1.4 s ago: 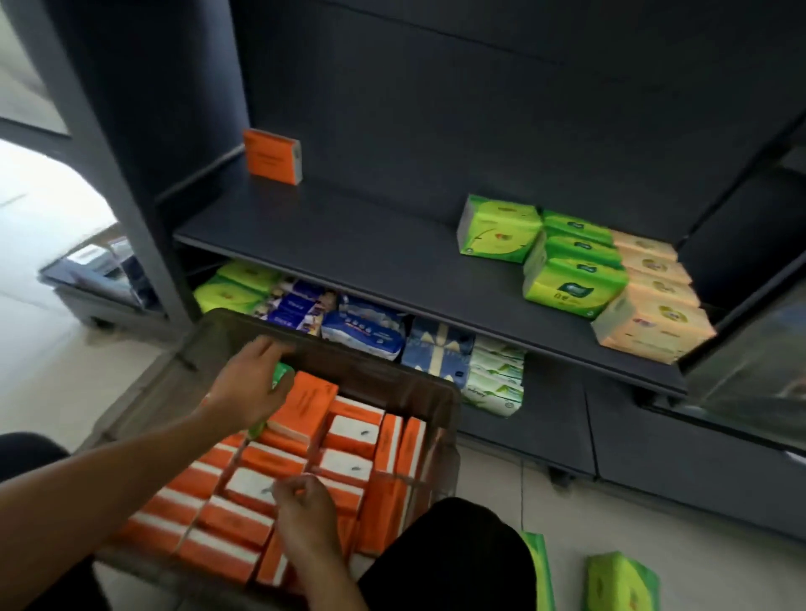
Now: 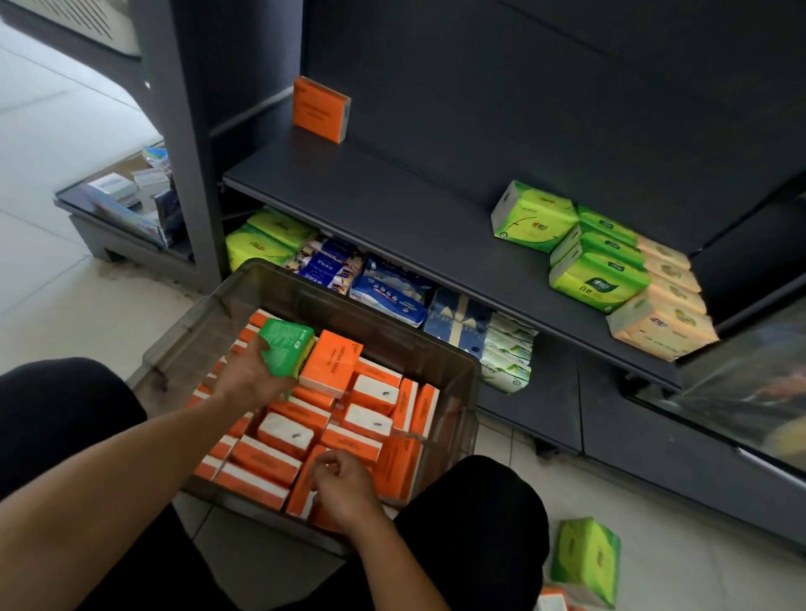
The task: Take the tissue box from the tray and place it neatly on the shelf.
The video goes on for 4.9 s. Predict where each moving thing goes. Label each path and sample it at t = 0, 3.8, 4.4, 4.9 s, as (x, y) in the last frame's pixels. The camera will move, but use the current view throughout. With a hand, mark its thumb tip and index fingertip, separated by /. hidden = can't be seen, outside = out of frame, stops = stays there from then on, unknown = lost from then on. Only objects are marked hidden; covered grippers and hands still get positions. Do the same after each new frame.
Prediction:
left hand: (296, 380)/(265, 348) (316, 403)/(322, 415) (302, 404)/(306, 410) unknown
right hand: (314, 460)/(310, 463) (375, 432)/(361, 438) (389, 384)/(384, 372) unknown

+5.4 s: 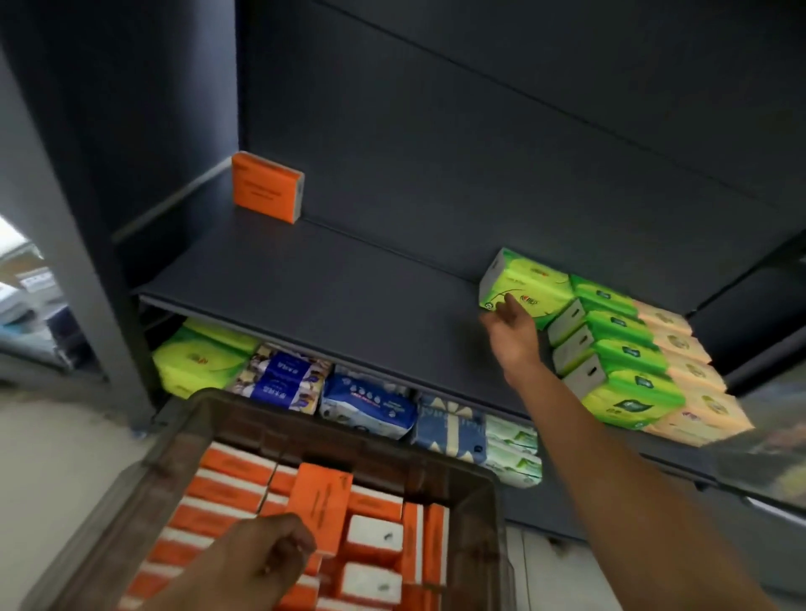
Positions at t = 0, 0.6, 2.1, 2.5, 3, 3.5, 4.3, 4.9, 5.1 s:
orange cotton tissue pack: (320, 506) (320, 506) (320, 506) (320, 506) (314, 501) (287, 474) (325, 226) (334, 212) (331, 211)

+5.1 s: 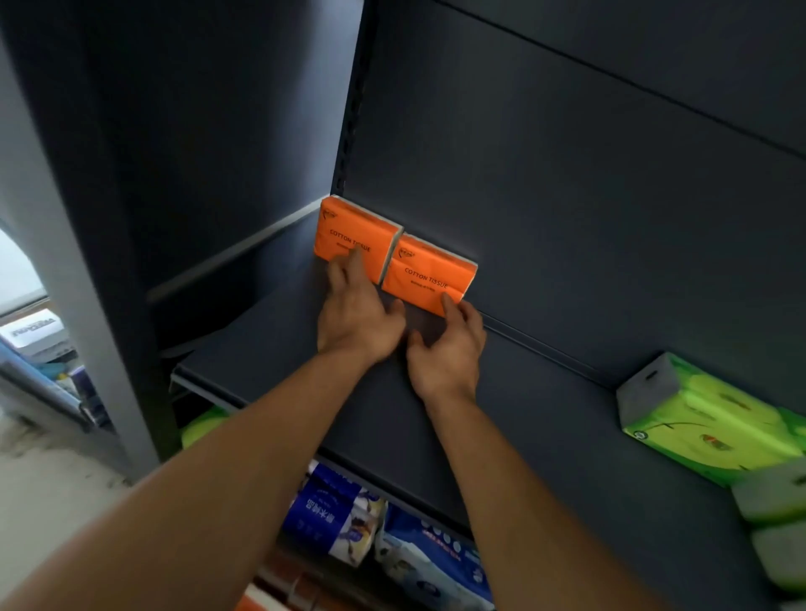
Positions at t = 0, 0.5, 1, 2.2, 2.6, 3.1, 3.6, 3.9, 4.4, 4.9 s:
orange cotton tissue pack: outside outside outside outside outside (477, 431) (501, 325) (508, 318) (502, 312) (502, 313)
left hand: (395, 298)/(359, 245) (381, 288)/(358, 239) outside outside outside (431, 440)/(428, 385) (462, 331)/(461, 309) (481, 341)/(468, 300) (441, 308)/(403, 256) (398, 433)/(402, 391)
right hand: (414, 327)/(449, 291) (410, 329)/(449, 286) (485, 574)/(507, 531) outside outside (489, 462)/(540, 401) (508, 349)/(549, 317) (513, 358)/(560, 319) (496, 356)/(528, 324) (503, 448)/(510, 424)

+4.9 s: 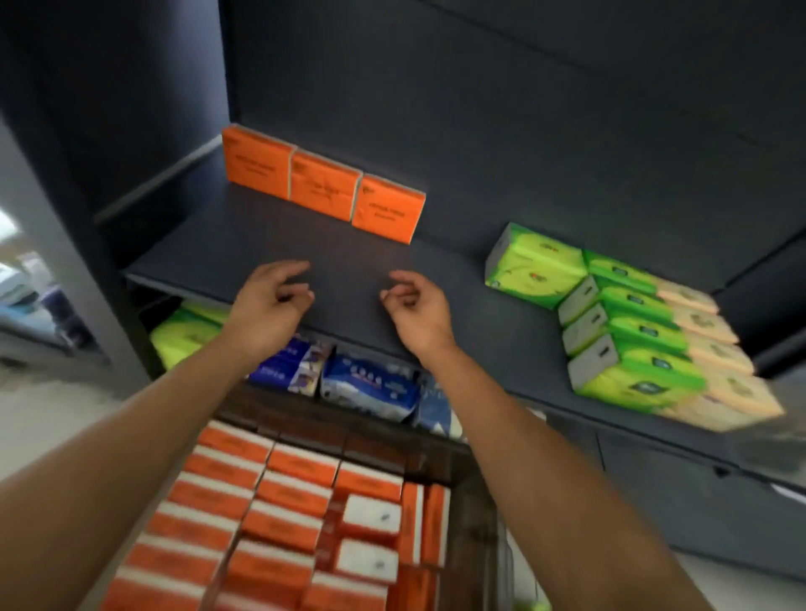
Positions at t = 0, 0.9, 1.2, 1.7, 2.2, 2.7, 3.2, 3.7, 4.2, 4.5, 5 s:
orange cotton tissue pack: outside outside outside outside (296, 595) (374, 375) (445, 241) (448, 232) (449, 231) stops
left hand: (304, 291)/(305, 264) outside outside outside outside/(278, 569) (356, 411)/(323, 380) (425, 253)/(414, 262) (421, 246)/(408, 235) (417, 246)/(411, 235) (416, 238)/(409, 218) (414, 243)/(409, 217)
right hand: (384, 295)/(388, 279) outside outside outside (317, 585)/(342, 531) (379, 397)/(438, 347) (448, 261)/(488, 224) (431, 264)/(468, 222) (436, 267)/(452, 235) (433, 261)/(446, 229) (426, 257)/(443, 228)

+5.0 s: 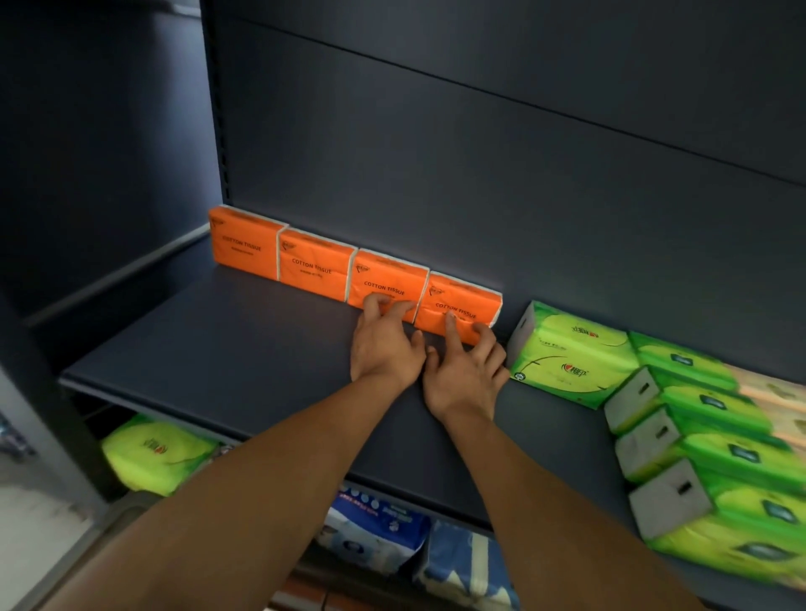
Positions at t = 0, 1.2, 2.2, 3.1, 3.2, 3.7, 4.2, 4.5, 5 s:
orange cotton tissue pack: hidden outside outside (193, 286) (203, 270) (224, 252) stops
left hand: (418, 329)/(411, 299) outside outside (204, 312)/(171, 289) (226, 297)/(184, 269) (255, 278)/(224, 246) (246, 270)/(211, 242) (232, 286)/(180, 234) (180, 515)/(175, 513)
right hand: (432, 345)/(452, 311) outside outside (232, 323)/(242, 298) (241, 302)/(244, 285) (249, 292)/(256, 265) (251, 295)/(248, 268) (250, 299)/(260, 281) (229, 476)/(217, 483)

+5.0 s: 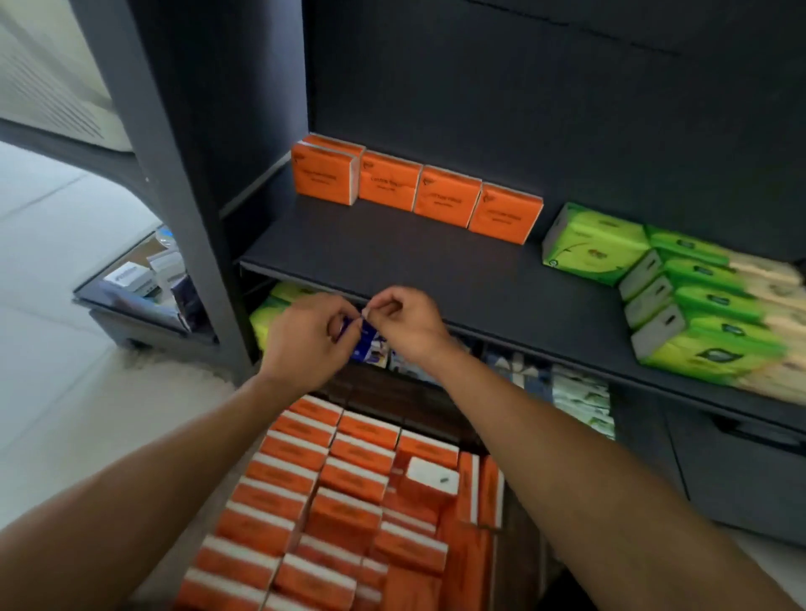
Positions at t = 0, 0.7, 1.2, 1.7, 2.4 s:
orange cotton tissue pack: (429, 483) (424, 495) (410, 495) (393, 387) (385, 203)
left hand: (356, 323)/(352, 323) (347, 533)/(350, 535) (353, 531)/(357, 516) (363, 386)/(358, 343) (359, 207)/(354, 193)
right hand: (368, 314)/(367, 313) (428, 531)/(430, 505) (419, 532)/(415, 500) (397, 387)/(409, 328) (399, 215)/(405, 183)

